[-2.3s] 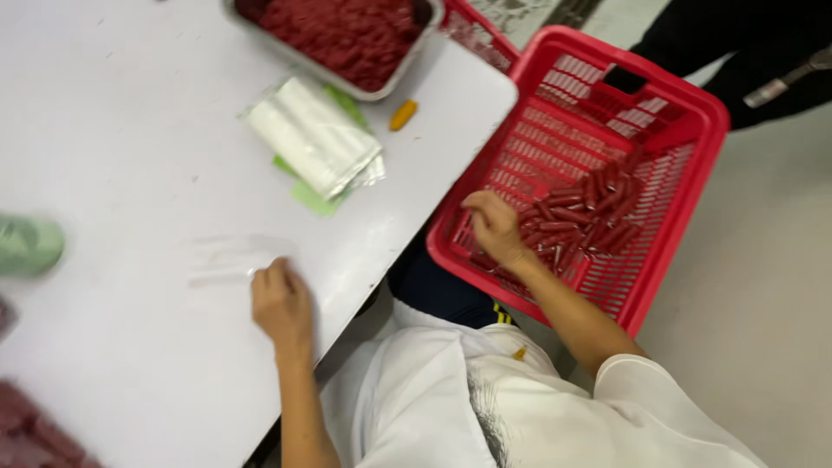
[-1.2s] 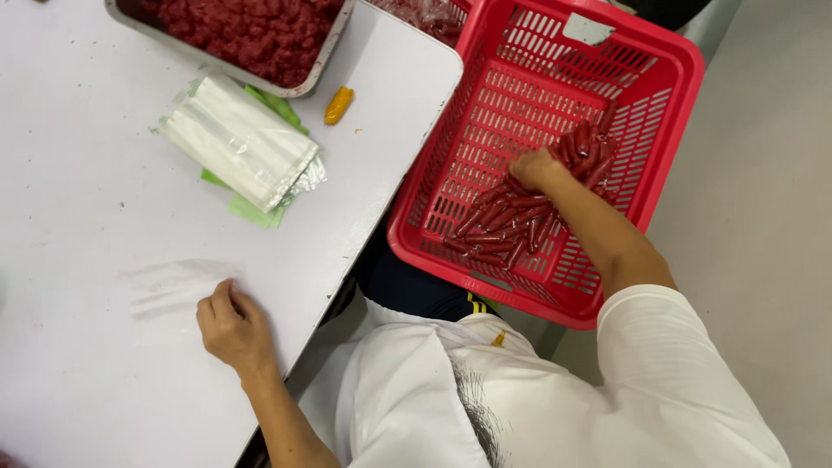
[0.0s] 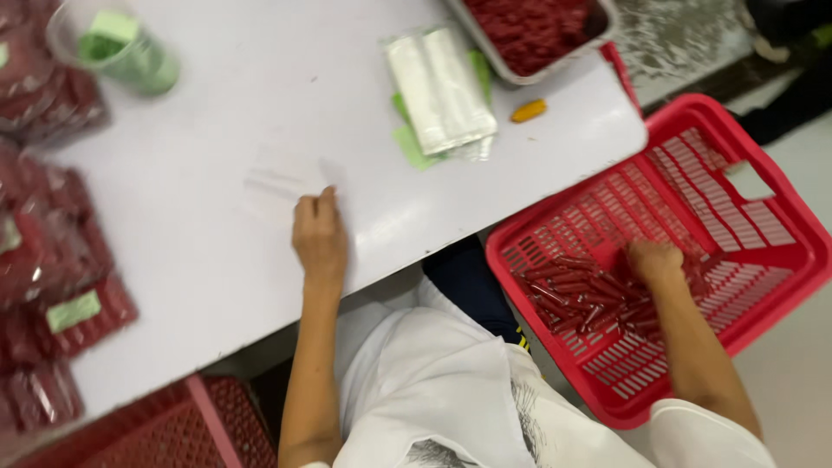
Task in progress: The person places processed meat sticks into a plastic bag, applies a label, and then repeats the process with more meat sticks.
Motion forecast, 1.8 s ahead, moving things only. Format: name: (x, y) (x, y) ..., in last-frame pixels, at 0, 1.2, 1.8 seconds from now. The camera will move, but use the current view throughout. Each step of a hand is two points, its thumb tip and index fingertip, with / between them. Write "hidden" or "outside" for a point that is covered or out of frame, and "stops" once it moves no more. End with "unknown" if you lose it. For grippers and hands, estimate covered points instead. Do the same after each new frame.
clear plastic bag: (289, 186) (252, 215) (285, 212)
bunch of red meat sticks: (646, 264) (320, 201) (306, 208)
left hand: (327, 199)/(330, 194) (309, 202)/(309, 194) (340, 199)/(336, 193)
right hand: (632, 252)/(638, 257) (328, 197)/(326, 180) (349, 214)/(335, 204)

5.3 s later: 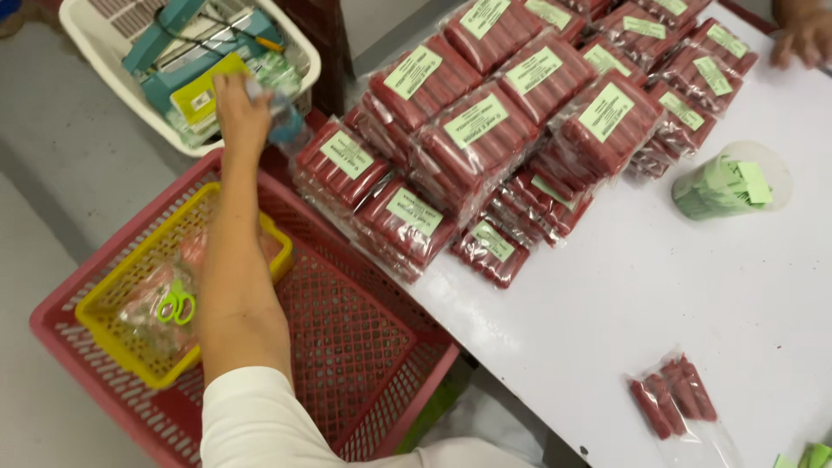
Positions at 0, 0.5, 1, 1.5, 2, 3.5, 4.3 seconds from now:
clear plastic bag: (679, 409) (679, 409) (679, 409) (679, 409) (667, 411) (645, 421) (683, 422)
bunch of red meat sticks: (672, 395) (672, 395) (672, 395) (672, 395) (661, 400) (651, 411) (686, 412)
water bottle with blue label: (281, 121) (434, 183) (621, 259) outside hidden hidden hidden
red meat stick: hidden hidden outside outside (684, 434) hidden hidden

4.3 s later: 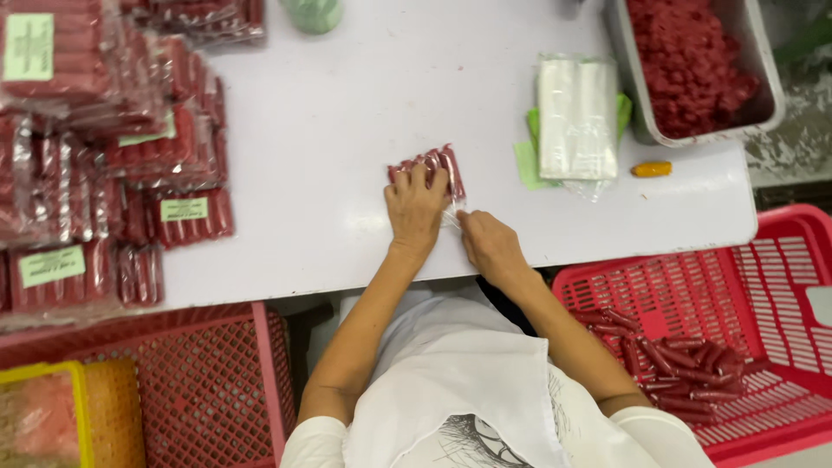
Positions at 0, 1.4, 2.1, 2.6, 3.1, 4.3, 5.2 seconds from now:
clear plastic bag: (430, 185) (433, 192) (473, 218) (474, 227) (414, 221) (181, 222) (190, 215)
bunch of red meat sticks: (426, 175) (426, 179) (453, 206) (471, 240) (413, 218) (179, 223) (191, 216)
green paper label: hidden (447, 206) (461, 206) (474, 236) hidden (164, 224) (178, 208)
left hand: (448, 198)/(440, 174) (459, 231)/(463, 228) (464, 204)/(460, 196) (462, 177)/(466, 179) (405, 232)/(403, 237) (228, 220)/(202, 203) (569, 203)/(578, 181)
right hand: (466, 226)/(461, 221) (456, 221)/(459, 231) (525, 250)/(519, 227) (485, 222)/(503, 200) (444, 231)/(438, 218) (236, 216)/(233, 196) (618, 176)/(620, 172)

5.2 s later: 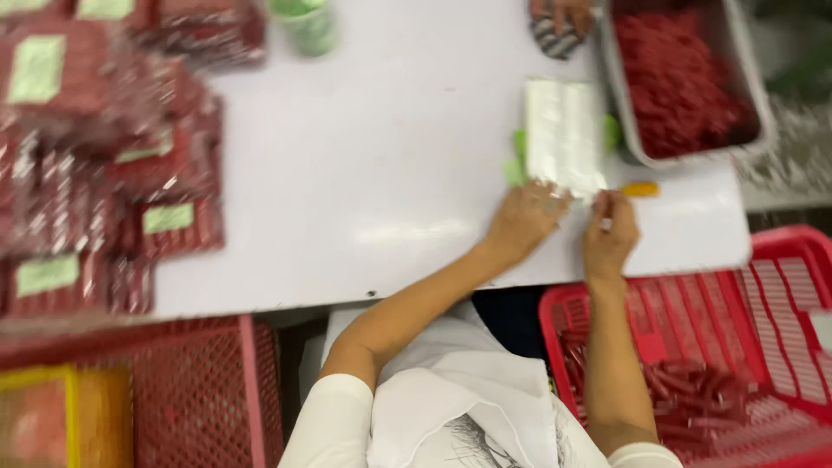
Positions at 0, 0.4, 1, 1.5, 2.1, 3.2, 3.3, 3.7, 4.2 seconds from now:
clear plastic bag: hidden hidden (578, 187) (566, 222) (384, 199) (400, 199) (401, 199) (404, 196) (394, 196)
left hand: (557, 223)/(565, 202) (565, 177)/(573, 170) (573, 211)/(573, 211) (551, 254)/(539, 241) (421, 223)/(426, 221) (433, 209)/(430, 212) (433, 210)/(430, 213) (435, 208)/(431, 211) (428, 216)/(429, 215)
right hand: (603, 197)/(605, 194) (577, 192)/(577, 177) (601, 233)/(602, 232) (563, 266)/(560, 260) (591, 336)/(591, 326) (602, 319)/(620, 310) (617, 322)/(624, 315) (604, 354)/(601, 342) (616, 359)/(625, 361)

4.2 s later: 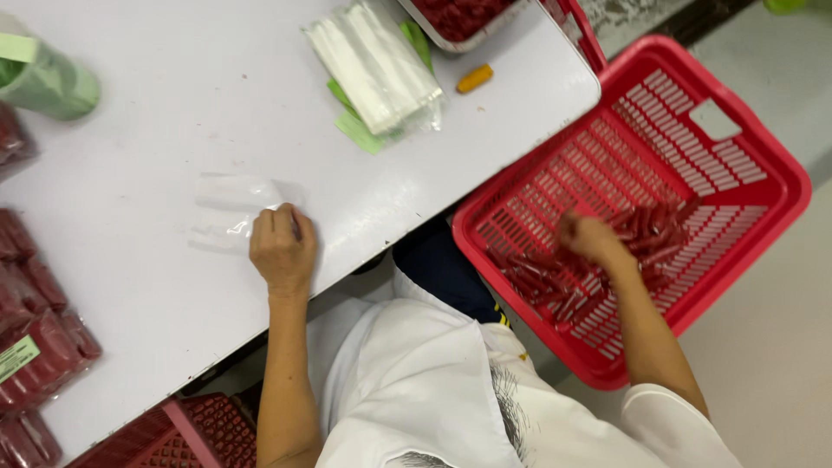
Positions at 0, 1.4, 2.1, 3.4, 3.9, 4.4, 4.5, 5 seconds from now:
clear plastic bag: (241, 212) (198, 239) (250, 238) (263, 231) (255, 236) (261, 237) (260, 239) (275, 234)
bunch of red meat sticks: (572, 235) (237, 233) (253, 240) (259, 231) (252, 238) (252, 238) (244, 240) (257, 235)
left hand: (291, 212)/(290, 211) (267, 228)/(261, 223) (306, 217)/(304, 204) (234, 244)/(229, 225) (222, 252)/(218, 232) (246, 240)/(232, 234) (237, 239)/(224, 238) (240, 239)/(220, 234)
right hand: (558, 237)/(568, 235) (263, 238)/(260, 212) (291, 250)/(274, 234) (275, 240)/(279, 227) (281, 234)/(280, 235) (292, 253)/(252, 256) (311, 248)/(273, 250) (591, 253)/(590, 235)

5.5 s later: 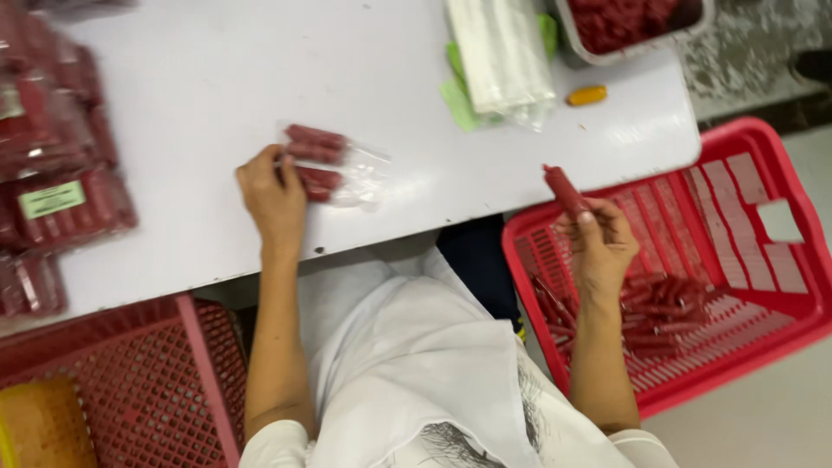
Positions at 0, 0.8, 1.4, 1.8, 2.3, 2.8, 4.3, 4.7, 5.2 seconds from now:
clear plastic bag: (333, 166) (304, 153) (300, 152) (300, 152) (286, 144) (286, 152) (311, 143) (301, 142) (298, 139)
bunch of red meat sticks: (313, 162) (297, 151) (292, 150) (295, 148) (278, 138) (276, 144) (296, 126) (284, 127) (284, 127)
red meat stick: (567, 192) (357, 149) (322, 152) hidden hidden hidden hidden hidden hidden
green paper label: hidden hidden hidden hidden hidden hidden (424, 149) (365, 199) (348, 159)
left hand: (287, 162)/(281, 150) (311, 163)/(286, 140) (306, 157)/(279, 136) (301, 156)/(284, 117) (327, 162)/(330, 149) (319, 203)/(314, 181) (408, 147)/(409, 113) (345, 172)/(338, 173) (348, 176)/(355, 174)
right hand: (584, 215)/(591, 202) (359, 163)/(356, 139) (342, 173)/(335, 154) (339, 176)/(342, 172) (348, 140)/(340, 137) (340, 185)/(318, 133) (433, 152)/(430, 155) (364, 194)/(374, 203) (354, 166)/(366, 180)

